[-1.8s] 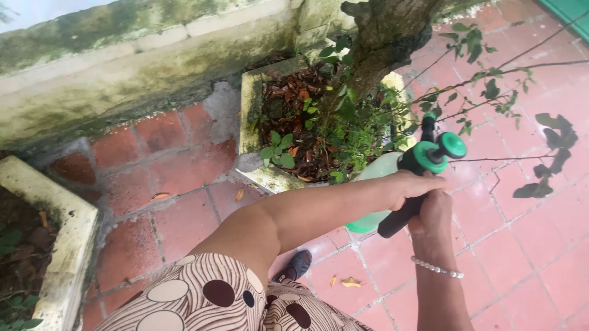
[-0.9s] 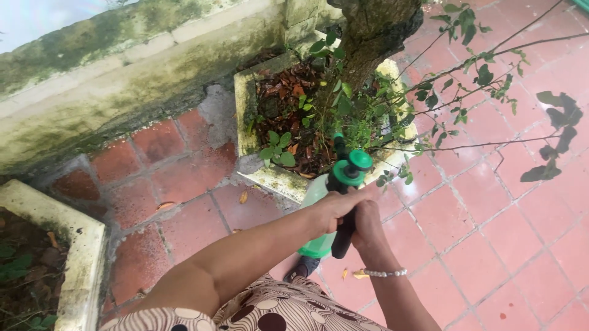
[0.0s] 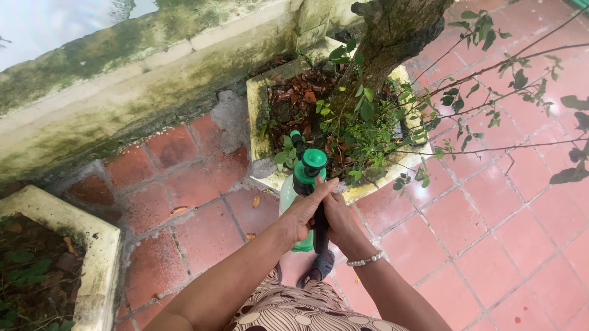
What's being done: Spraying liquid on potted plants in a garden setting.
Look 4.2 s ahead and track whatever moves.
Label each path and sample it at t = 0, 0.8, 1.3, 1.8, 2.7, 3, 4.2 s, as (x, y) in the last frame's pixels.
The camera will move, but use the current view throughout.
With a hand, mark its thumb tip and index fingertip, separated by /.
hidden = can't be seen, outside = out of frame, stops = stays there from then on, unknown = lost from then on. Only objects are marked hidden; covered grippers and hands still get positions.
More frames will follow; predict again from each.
green and black pump sprayer bottle: (304, 190) (371, 170) (432, 156) (379, 188) (317, 197) (321, 196) (436, 149)
left hand: (331, 183)/(329, 202) (408, 176)/(392, 191) (477, 167)/(460, 178) (416, 195)/(405, 205) (346, 192)/(343, 208) (353, 191)/(345, 211) (487, 156)/(465, 166)
right hand: (321, 179)/(311, 200) (391, 171)/(380, 176) (457, 162)/(440, 162) (401, 192)/(390, 195) (332, 192)/(326, 208) (342, 187)/(331, 205) (464, 152)/(457, 146)

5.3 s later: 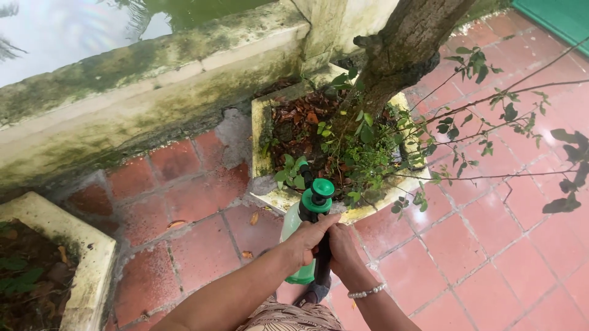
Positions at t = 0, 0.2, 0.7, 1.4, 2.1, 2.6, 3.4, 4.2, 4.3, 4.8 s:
green and black pump sprayer bottle: (307, 218) (304, 219) (313, 221) (423, 167) (386, 200) (324, 216) (308, 223) (432, 157) (436, 157) (383, 194)
left hand: (338, 215)/(335, 227) (335, 217)/(328, 232) (344, 215)/(340, 232) (473, 173)/(452, 184) (428, 206)/(412, 218) (359, 214)/(353, 230) (339, 218)/(331, 239) (478, 169)/(461, 179) (483, 171)/(465, 180) (422, 201)/(409, 211)
right hand: (325, 216)/(318, 228) (321, 217)/(316, 231) (332, 213)/(323, 227) (450, 167)/(439, 169) (410, 201)/(402, 202) (342, 215)/(336, 222) (328, 216)/(317, 234) (457, 161)/(446, 161) (462, 163)/(452, 165) (406, 194)/(397, 199)

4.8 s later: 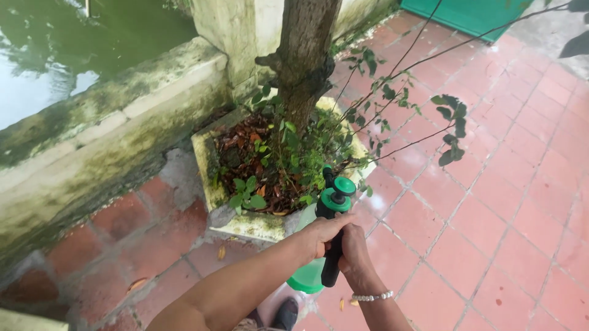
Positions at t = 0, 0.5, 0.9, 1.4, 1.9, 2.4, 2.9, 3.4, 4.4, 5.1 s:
green and black pump sprayer bottle: (320, 219) (274, 245) (248, 256) (254, 249) (315, 196) (346, 179) (279, 226) (246, 241) (256, 237) (348, 177)
left hand: (355, 216)/(349, 228) (303, 235)/(302, 252) (274, 245)/(280, 259) (281, 235)/(289, 253) (347, 194)/(344, 208) (382, 181)/(374, 193) (310, 220)/(305, 238) (272, 229)/(277, 244) (283, 222)/(287, 245) (389, 176)/(378, 188)
right hand: (340, 214)/(333, 221) (289, 237)/(286, 248) (264, 243)/(257, 265) (271, 235)/(265, 258) (332, 193)/(326, 199) (364, 178)/(356, 185) (294, 221)/(290, 230) (261, 234)/(259, 247) (273, 223)/(266, 243) (371, 173)/(360, 179)

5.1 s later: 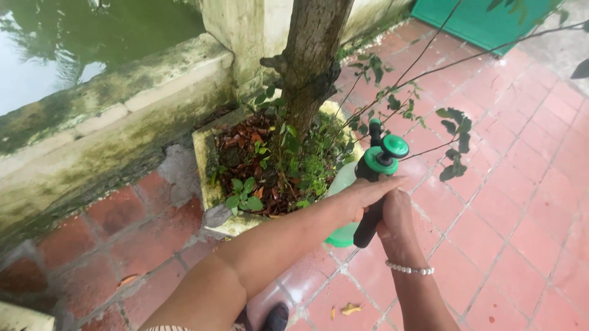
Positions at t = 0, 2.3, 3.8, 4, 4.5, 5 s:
green and black pump sprayer bottle: (363, 179) (199, 183) (39, 59) (43, 61) (45, 60) (26, 52)
left hand: (406, 180)/(391, 192) (194, 168)/(210, 167) (52, 42)/(75, 59) (57, 47)/(77, 63) (66, 49)/(84, 71) (54, 18)/(24, 1)
right hand: (386, 176)/(375, 181) (220, 172)/(218, 175) (50, 49)/(62, 63) (56, 55)/(67, 67) (52, 52)/(66, 65) (62, 56)/(71, 63)

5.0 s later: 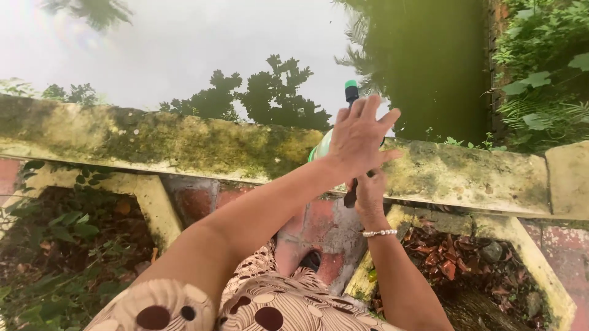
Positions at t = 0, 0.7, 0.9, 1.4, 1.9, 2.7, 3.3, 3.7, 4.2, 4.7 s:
green and black pump sprayer bottle: (329, 149) (344, 176) (345, 173) (340, 173) (340, 173) (338, 177) (339, 178) (339, 179) (341, 175) (346, 178)
left hand: (396, 154)/(386, 119) (416, 119)/(405, 107) (398, 142)/(388, 131) (395, 144)/(383, 137) (393, 156)/(377, 149) (417, 150)/(384, 147) (412, 137)/(388, 138) (416, 143)/(391, 144) (386, 151)/(382, 146) (426, 144)/(403, 139)
right hand: (353, 161)/(353, 171) (349, 162)/(349, 169) (350, 166)/(349, 174) (346, 173)/(345, 184) (345, 178)/(345, 187) (341, 180)/(341, 185) (343, 176)/(344, 186) (342, 180)/(340, 185) (348, 176)/(348, 186) (349, 180)/(348, 185)

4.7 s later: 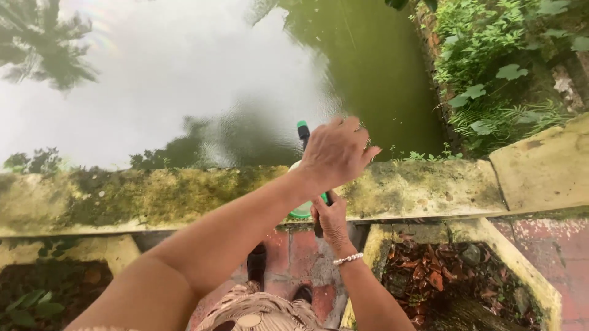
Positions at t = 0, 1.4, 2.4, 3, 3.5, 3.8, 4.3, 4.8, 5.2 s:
green and black pump sprayer bottle: (306, 192) (356, 232) outside outside outside outside outside outside outside
left hand: (375, 153)/(353, 150) (362, 253)/(359, 256) outside outside outside outside outside outside outside
right hand: (311, 191)/(312, 196) (374, 245)/(359, 257) outside outside outside outside outside outside outside

